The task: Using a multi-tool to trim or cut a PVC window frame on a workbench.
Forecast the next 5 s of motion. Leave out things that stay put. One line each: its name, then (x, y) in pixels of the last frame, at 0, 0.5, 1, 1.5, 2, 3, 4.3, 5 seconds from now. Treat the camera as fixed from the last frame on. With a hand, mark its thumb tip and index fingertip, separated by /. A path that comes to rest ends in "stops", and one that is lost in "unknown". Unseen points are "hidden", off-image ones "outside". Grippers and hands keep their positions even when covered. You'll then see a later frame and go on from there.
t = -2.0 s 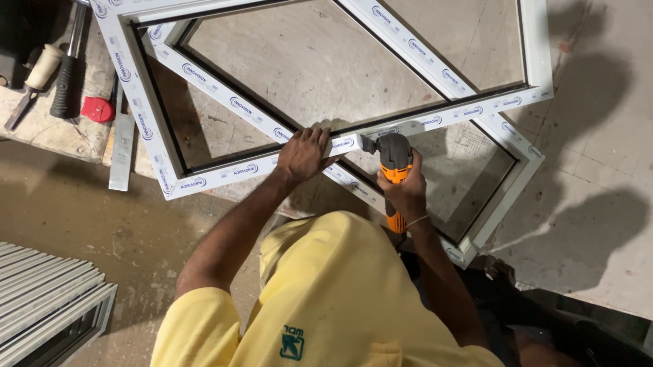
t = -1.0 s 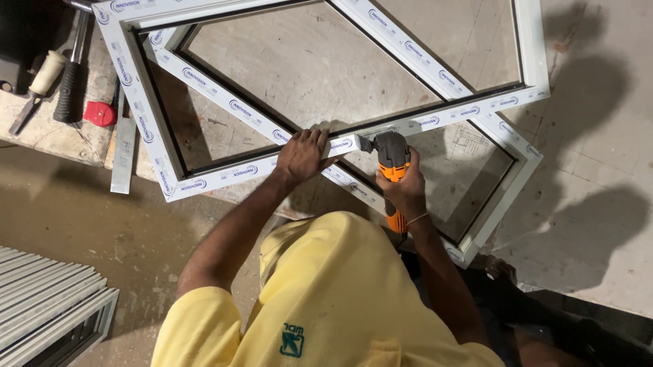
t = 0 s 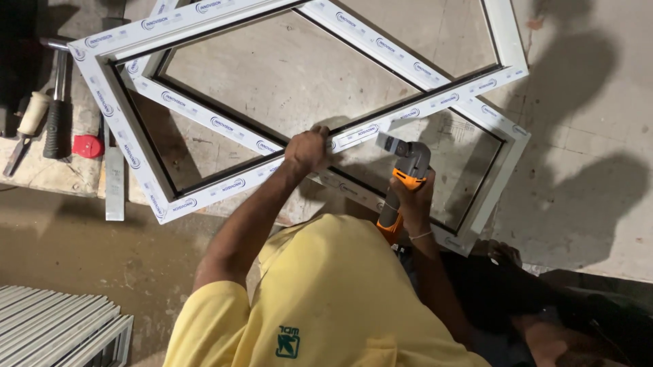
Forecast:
orange and black oscillating multi-tool: (407, 180) (421, 189) (422, 195) (421, 196) (426, 198) (526, 189) (447, 126) (425, 115)
white PVC window frame: (304, 84) (312, 87) (312, 87) (312, 87) (309, 83) (318, 87) (272, 76) (250, 74)
left hand: (344, 155)/(323, 129) (355, 196)/(341, 139) (345, 219)/(335, 158) (392, 217)/(390, 161) (355, 169)/(349, 122) (327, 131)/(301, 99) (306, 119)/(279, 96) (319, 145)/(274, 101)
right hand: (393, 181)/(412, 167) (409, 187)/(429, 174) (413, 192)/(432, 183) (411, 192)/(431, 184) (414, 195)/(434, 187) (496, 192)/(552, 137) (426, 166)/(406, 65) (405, 161)/(388, 60)

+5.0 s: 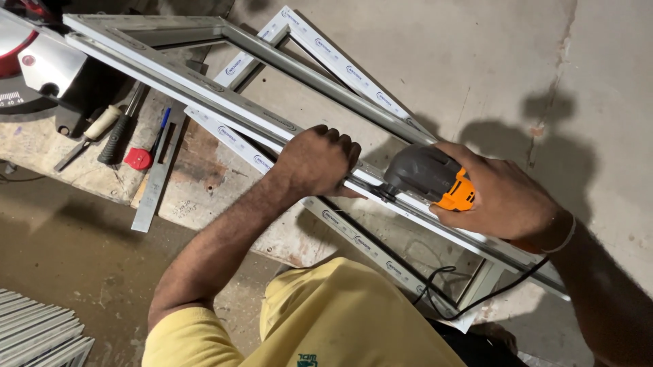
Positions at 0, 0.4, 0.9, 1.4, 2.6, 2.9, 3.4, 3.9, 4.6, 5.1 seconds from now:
orange and black oscillating multi-tool: (455, 190) (455, 190) (451, 195) (440, 197) (472, 230) (474, 236) (479, 237) (459, 230) (458, 230) (435, 215)
white PVC window frame: (324, 131) (322, 127) (322, 128) (325, 126) (371, 142) (372, 144) (381, 147) (384, 148) (376, 150) (370, 146)
left hand: (362, 195)/(332, 153) (363, 198)/(331, 154) (361, 197)/(332, 155) (353, 181)/(338, 152) (354, 194)/(338, 151) (353, 195)/(337, 150) (358, 197)/(338, 152) (355, 196)/(336, 151) (361, 186)/(334, 153) (354, 194)/(338, 153)
right hand: (434, 221)/(433, 145) (433, 216)/(430, 145) (433, 220)/(430, 146) (425, 227)/(427, 147) (451, 249)/(466, 180) (452, 257)/(465, 187) (456, 258)/(474, 187) (444, 256)/(453, 179) (435, 249)/(449, 177) (418, 238)/(429, 161)

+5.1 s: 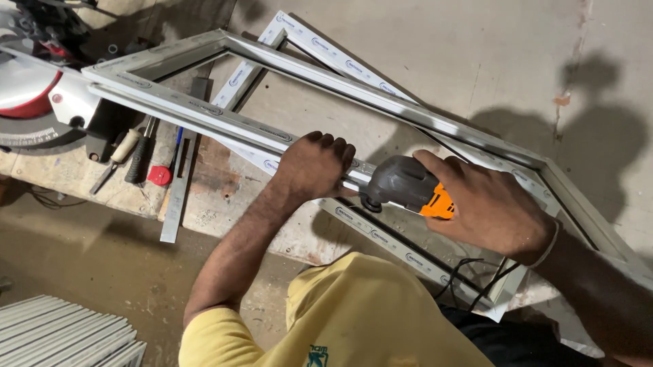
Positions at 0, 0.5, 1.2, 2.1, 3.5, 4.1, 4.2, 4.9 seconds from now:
orange and black oscillating multi-tool: (436, 199) (435, 200) (438, 200) (437, 197) (422, 199) (438, 210) (434, 209) (446, 217)
white PVC window frame: (365, 143) (367, 141) (366, 138) (359, 137) (380, 133) (397, 140) (402, 141) (406, 147)
left hand: (357, 192)/(335, 155) (353, 172)/(337, 153) (365, 191)/(335, 154) (357, 198)/(329, 160) (356, 190)/(341, 155) (352, 188)/(340, 154) (362, 193)/(339, 155) (365, 194)/(342, 155)
right hand: (424, 225)/(420, 147) (425, 225)/(422, 148) (429, 223)/(428, 149) (430, 219)/(429, 145) (416, 225)/(429, 154) (429, 238)/(439, 165) (425, 237)/(436, 164) (437, 243)/(445, 175)

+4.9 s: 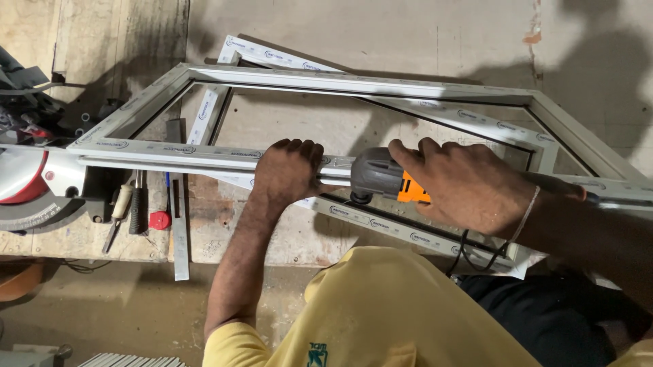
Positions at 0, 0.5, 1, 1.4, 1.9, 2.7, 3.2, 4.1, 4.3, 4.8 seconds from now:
orange and black oscillating multi-tool: (414, 185) (434, 178) (457, 182) (443, 185) (462, 186) (463, 192) (463, 187) (483, 191) stops
white PVC window frame: (365, 128) (366, 130) (376, 129) (382, 127) (377, 128) (392, 156) (380, 150) (383, 145) (381, 148) (391, 149)
left hand: (341, 188)/(309, 159) (339, 187)/(309, 156) (353, 183)/(316, 161) (355, 185)/(320, 162) (361, 180)/(327, 159) (356, 214)/(314, 179) (356, 198)/(320, 161) (353, 201)/(309, 165) (359, 206)/(309, 179) (358, 205)/(309, 178)
right hand: (414, 213)/(400, 144) (443, 208)/(429, 136) (457, 210)/(447, 141) (445, 213)/(428, 144) (458, 212)/(450, 145) (460, 220)/(441, 145) (459, 215)/(437, 138) (483, 206)/(447, 147) (483, 207)/(454, 149) (486, 207)/(459, 146)

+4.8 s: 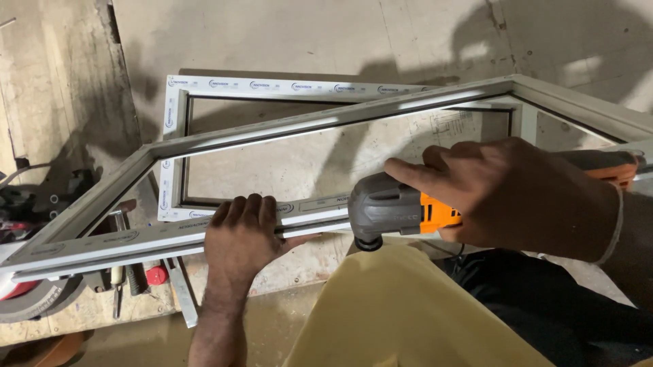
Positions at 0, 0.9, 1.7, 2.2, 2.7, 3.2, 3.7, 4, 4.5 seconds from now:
orange and black oscillating multi-tool: (438, 209) (444, 206) (444, 208) (443, 208) (442, 209) (436, 207) (418, 210) (432, 211) (444, 213)
white PVC window frame: (342, 165) (343, 165) (342, 163) (340, 162) (339, 161) (337, 159) (338, 158) (335, 161) (294, 177)
left hand: (316, 239)/(264, 220) (316, 244)/(261, 222) (315, 243)/(260, 225) (313, 241)/(261, 220) (312, 237)/(262, 216) (311, 232)/(264, 214) (310, 231)/(266, 208) (310, 230)/(267, 201) (286, 216)/(268, 214)
right hand: (444, 221)/(392, 163) (453, 221)/(399, 162) (447, 220)/(402, 165) (440, 218)/(406, 166) (455, 206)/(395, 161) (453, 204)/(392, 160) (417, 240)/(384, 169) (432, 232)/(385, 167) (446, 230)/(402, 168)

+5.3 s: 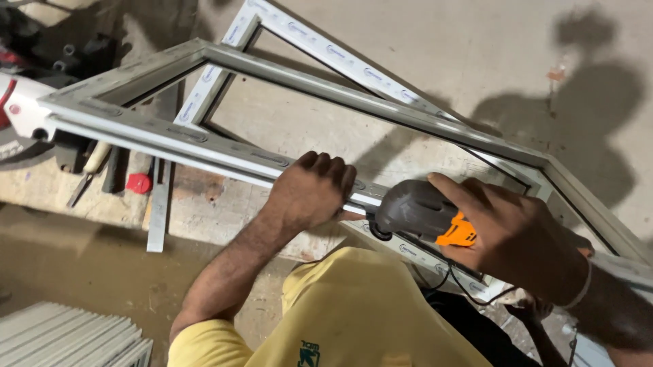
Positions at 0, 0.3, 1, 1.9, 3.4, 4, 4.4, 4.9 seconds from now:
orange and black oscillating multi-tool: (458, 227) (490, 227) (501, 243) (449, 225) (569, 260) (523, 280) (519, 297) (514, 275)
white PVC window frame: (355, 151) (360, 142) (345, 144) (338, 147) (360, 133) (383, 111) (432, 32) (437, 20)
left hand: (346, 187)/(336, 176) (340, 175)/(331, 174) (348, 197)/(322, 172) (337, 183)/(327, 172) (364, 196)/(329, 155) (350, 178)/(350, 149) (405, 96)/(407, 61) (358, 184)/(351, 169)
right hand: (438, 246)/(435, 175) (471, 249)/(461, 174) (485, 256)/(473, 186) (437, 241)/(427, 177) (576, 262)/(563, 232) (556, 286)/(494, 267) (554, 305)/(494, 281) (562, 311)/(521, 272)

